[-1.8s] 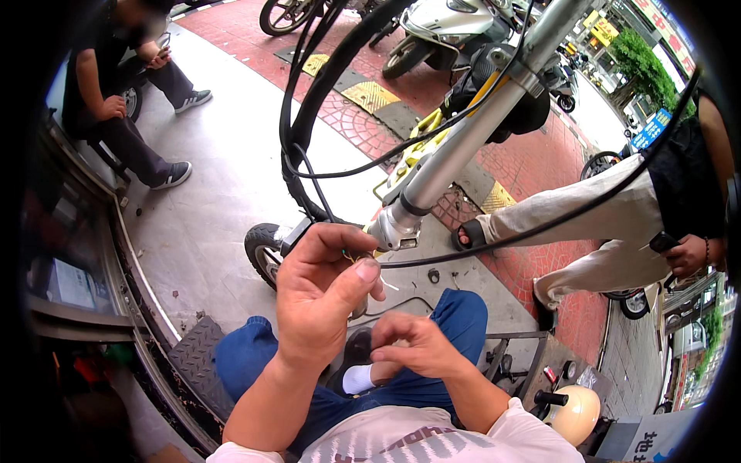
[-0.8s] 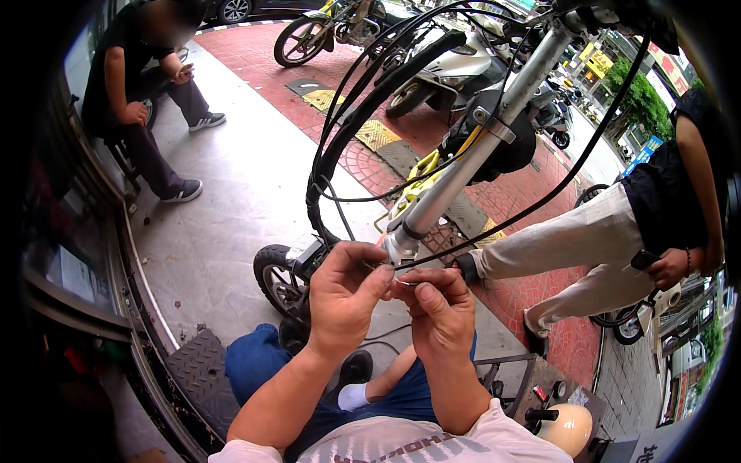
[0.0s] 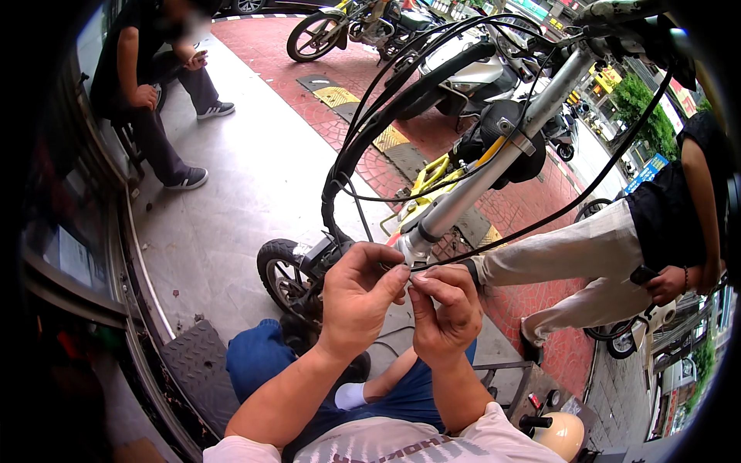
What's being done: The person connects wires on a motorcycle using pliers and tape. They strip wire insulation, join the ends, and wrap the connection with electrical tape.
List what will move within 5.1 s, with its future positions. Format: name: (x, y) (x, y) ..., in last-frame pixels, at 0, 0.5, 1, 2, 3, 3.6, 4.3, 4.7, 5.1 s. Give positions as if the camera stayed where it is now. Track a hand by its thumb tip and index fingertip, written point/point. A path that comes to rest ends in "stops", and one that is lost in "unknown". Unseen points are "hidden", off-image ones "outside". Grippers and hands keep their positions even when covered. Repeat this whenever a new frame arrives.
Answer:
long thick black cable: (585, 193) (599, 191) (596, 167) (590, 154) (583, 160) (575, 158) (579, 160) stops
thin dark gray cable: (359, 207) (358, 207) (350, 203) (349, 202) (355, 200) stops
left hand: (404, 270)/(400, 259) (391, 268)/(400, 259) (390, 264)/(394, 253) (382, 252)/(392, 240) (386, 241)/(387, 238) (380, 251)/(378, 241) (376, 247)/(380, 245) (378, 252)/(380, 246) (378, 244)/(381, 245)
right hand: (413, 287)/(419, 282) (420, 281)/(416, 271) (409, 264)/(412, 251) (415, 242)/(405, 235) (415, 251)/(410, 249) (403, 249)/(401, 244) stops

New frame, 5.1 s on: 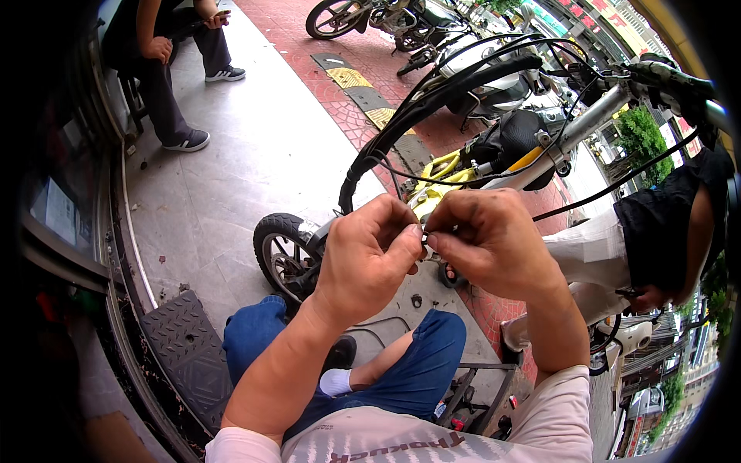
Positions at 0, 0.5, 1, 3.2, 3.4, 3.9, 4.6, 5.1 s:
long thick black cable: (610, 189) (612, 187) (610, 200) (594, 232) (593, 232) (595, 230) (594, 224) (597, 239)
left hand: (414, 230)/(413, 231) (422, 228)/(422, 235) (423, 226)/(427, 232) (411, 241)/(406, 237) (409, 240)/(404, 236) (406, 236)/(402, 233) (405, 241)/(403, 237) (405, 232)/(397, 234)
right hand: (438, 237)/(440, 236) (445, 239)/(444, 238) (445, 233)/(447, 226) (433, 242)/(421, 235) (434, 239)/(427, 237) (420, 244)/(412, 240) (416, 246)/(411, 241) (408, 247)/(421, 242)

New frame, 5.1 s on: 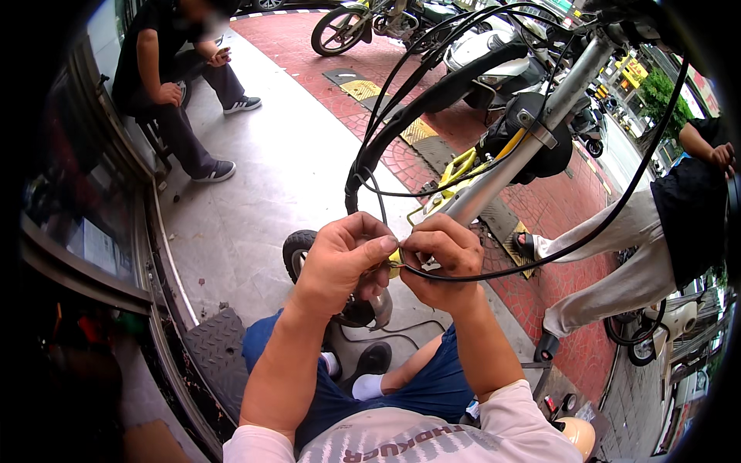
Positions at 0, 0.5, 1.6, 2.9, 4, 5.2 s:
long thick black cable: (606, 222) (606, 217) (602, 205) (560, 165) (554, 171) (571, 184)
thin dark gray cable: (379, 197) (379, 197) (388, 200) (395, 186) (382, 187) (374, 186)
left hand: (391, 239)/(388, 241) (390, 270)/(399, 240) (435, 289)/(440, 262) (410, 248)/(408, 243) (400, 243)/(399, 243) (393, 248)/(393, 238)
right hand: (400, 253)/(409, 247) (409, 253)/(416, 243) (418, 265)/(431, 256) (419, 259)/(435, 251) (444, 257)/(448, 236) (418, 245)/(420, 239)

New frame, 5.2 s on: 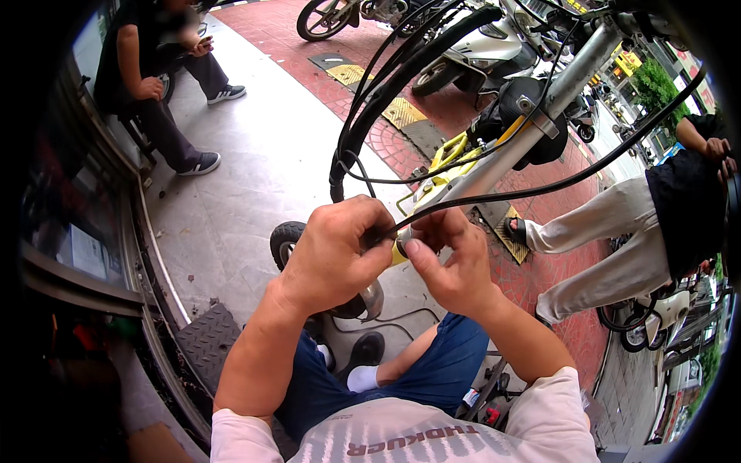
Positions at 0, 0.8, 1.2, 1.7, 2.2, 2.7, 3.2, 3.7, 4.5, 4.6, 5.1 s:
long thick black cable: (575, 178) (422, 76) (390, 51) (551, 170) (586, 183) (587, 181) (595, 185) (590, 170) stops
thin dark gray cable: (365, 176) (340, 180) (349, 166) (373, 180) (370, 179) (366, 178) (368, 184) stops
left hand: (385, 243)/(386, 232) (370, 245)/(371, 233) (373, 243)/(372, 230) (393, 242)/(392, 231) (400, 246)/(399, 236) (395, 247)/(393, 238) (398, 258)/(398, 246) (389, 247)/(387, 240) (390, 252)/(387, 243) (391, 252)/(388, 243) (389, 259)/(393, 249)
right hand: (413, 238)/(415, 232) (350, 437)/(332, 419) (331, 415)/(313, 402) (437, 257)/(439, 241) (417, 242)/(421, 237) (422, 248)/(425, 237) (419, 249)/(425, 243) (415, 249)/(415, 241) (410, 258)/(419, 249) stops

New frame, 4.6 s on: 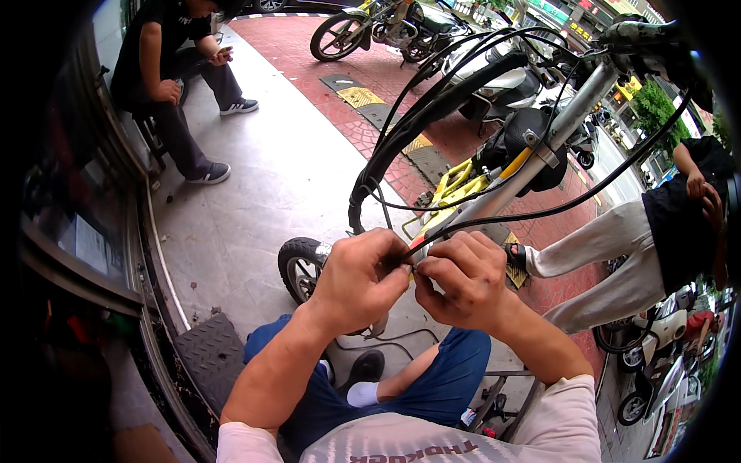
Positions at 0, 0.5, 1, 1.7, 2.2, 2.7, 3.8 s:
long thick black cable: (585, 197) (588, 195) (587, 200) (583, 184) (587, 198) (564, 193) (572, 215)
thin dark gray cable: (383, 206) (384, 208) (383, 208) (382, 208) (382, 210) (359, 210) (360, 198)
left hand: (405, 268)/(402, 260) (404, 274)/(407, 265) (400, 273)/(399, 261) (399, 269)/(397, 261) (396, 274)/(397, 263) (344, 278)/(340, 267) (326, 280)/(304, 270)
right hand: (427, 272)/(431, 264) (422, 269)/(427, 265) (427, 268)/(426, 260) (418, 264)/(413, 274) (420, 273)/(420, 268) (372, 272)/(366, 257) (344, 294)/(342, 272)

